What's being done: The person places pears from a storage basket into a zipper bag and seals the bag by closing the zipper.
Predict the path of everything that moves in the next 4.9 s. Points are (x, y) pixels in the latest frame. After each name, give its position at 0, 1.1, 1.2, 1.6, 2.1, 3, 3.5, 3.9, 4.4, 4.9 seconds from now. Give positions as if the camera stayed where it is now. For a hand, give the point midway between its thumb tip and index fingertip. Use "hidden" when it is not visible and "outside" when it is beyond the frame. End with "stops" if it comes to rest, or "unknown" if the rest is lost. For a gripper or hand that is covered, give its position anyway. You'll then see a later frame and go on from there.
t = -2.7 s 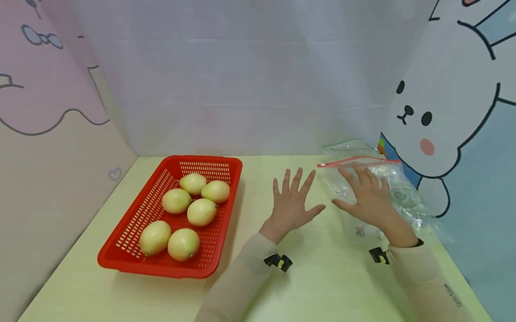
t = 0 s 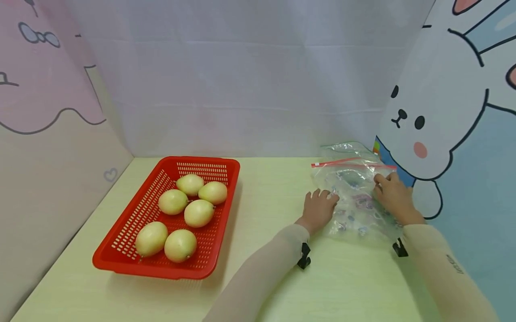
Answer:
clear zipper bag with red seal: (360, 197) (344, 175) (338, 174) (320, 173) (305, 181) (305, 184) (302, 188) (302, 184) (309, 195) (327, 211)
left hand: (335, 202) (312, 184) (307, 184) (287, 191) (275, 202) (293, 145) (300, 146) (307, 144) (314, 167) (310, 198)
right hand: (375, 185) (364, 159) (359, 159) (337, 164) (323, 175) (320, 178) (317, 184) (322, 184) (368, 167) (333, 186)

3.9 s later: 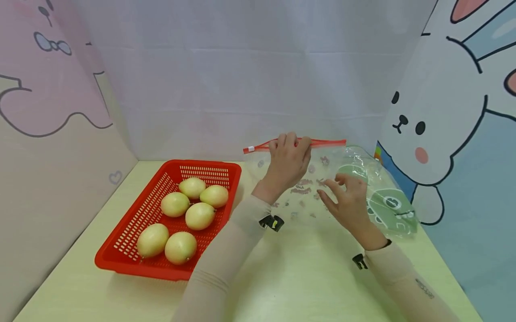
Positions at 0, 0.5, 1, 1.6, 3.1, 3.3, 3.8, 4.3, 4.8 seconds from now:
clear zipper bag with red seal: (300, 185) (308, 196) (324, 212) (314, 216) (316, 219) (311, 219) (307, 224) stops
left hand: (307, 147) (313, 170) (309, 201) (288, 200) (260, 214) (259, 219) (257, 227) (252, 209) (227, 184)
right hand: (322, 187) (366, 170) (332, 188) (329, 193) (317, 194) (307, 200) (298, 207) stops

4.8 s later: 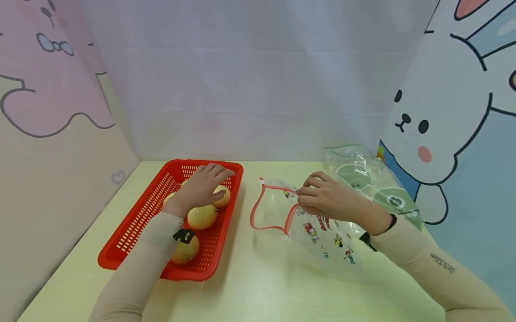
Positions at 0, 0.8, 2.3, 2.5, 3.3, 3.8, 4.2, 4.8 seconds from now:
clear zipper bag with red seal: (310, 226) (311, 226) (312, 224) (312, 224) (310, 220) (305, 216) (305, 224) (303, 223)
yellow pear: (220, 195) (220, 194) (215, 178) (219, 177) (258, 185) (267, 201) (263, 218) (261, 220)
left hand: (228, 184) (227, 191) (219, 179) (222, 176) (263, 191) (270, 211) (267, 224) (265, 225)
right hand: (300, 206) (300, 205) (303, 205) (303, 204) (302, 198) (300, 195) (297, 197) (293, 201)

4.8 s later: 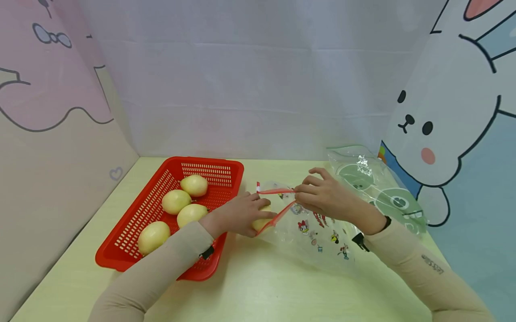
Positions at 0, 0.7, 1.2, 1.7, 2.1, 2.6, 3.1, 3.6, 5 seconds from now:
yellow pear: (263, 221) (330, 240) stops
yellow pear: (194, 185) (194, 185) (194, 185) (194, 185) (194, 185) (194, 185) (196, 188) (197, 189) (225, 158)
left hand: (266, 225) (269, 218) (271, 217) (260, 192) (224, 166) (200, 173) (201, 182) (204, 183) (225, 160)

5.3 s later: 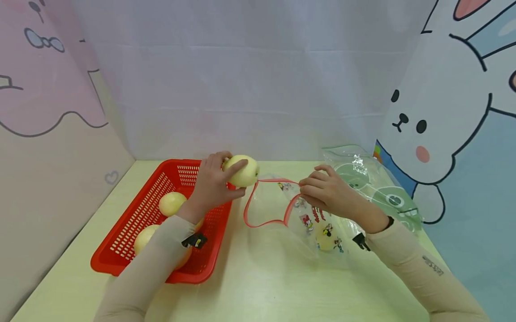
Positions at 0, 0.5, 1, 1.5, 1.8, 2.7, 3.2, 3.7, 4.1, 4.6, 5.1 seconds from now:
yellow pear: (242, 171) (265, 201) (266, 215) (263, 223) (296, 234) stops
left hand: (244, 176) (266, 208) (266, 223) (261, 228) (260, 228) (264, 226) (248, 207) (214, 192) (201, 200) (199, 213) (201, 219)

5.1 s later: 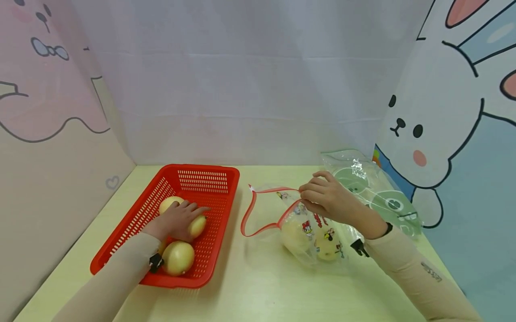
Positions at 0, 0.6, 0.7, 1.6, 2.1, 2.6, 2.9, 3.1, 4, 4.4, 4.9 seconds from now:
yellow pear: (193, 224) (193, 216) (195, 212) (221, 201) (249, 206) (265, 213) (266, 221) (260, 224) (282, 233) stops
left hand: (201, 223) (200, 220) (201, 216) (228, 205) (254, 215) (267, 222) (269, 231) (266, 232) (264, 236) (265, 233) (259, 233)
right hand: (300, 202) (300, 201) (301, 201) (300, 200) (300, 201) (298, 203) (296, 205) (296, 206) (292, 209) (294, 207) (296, 204)

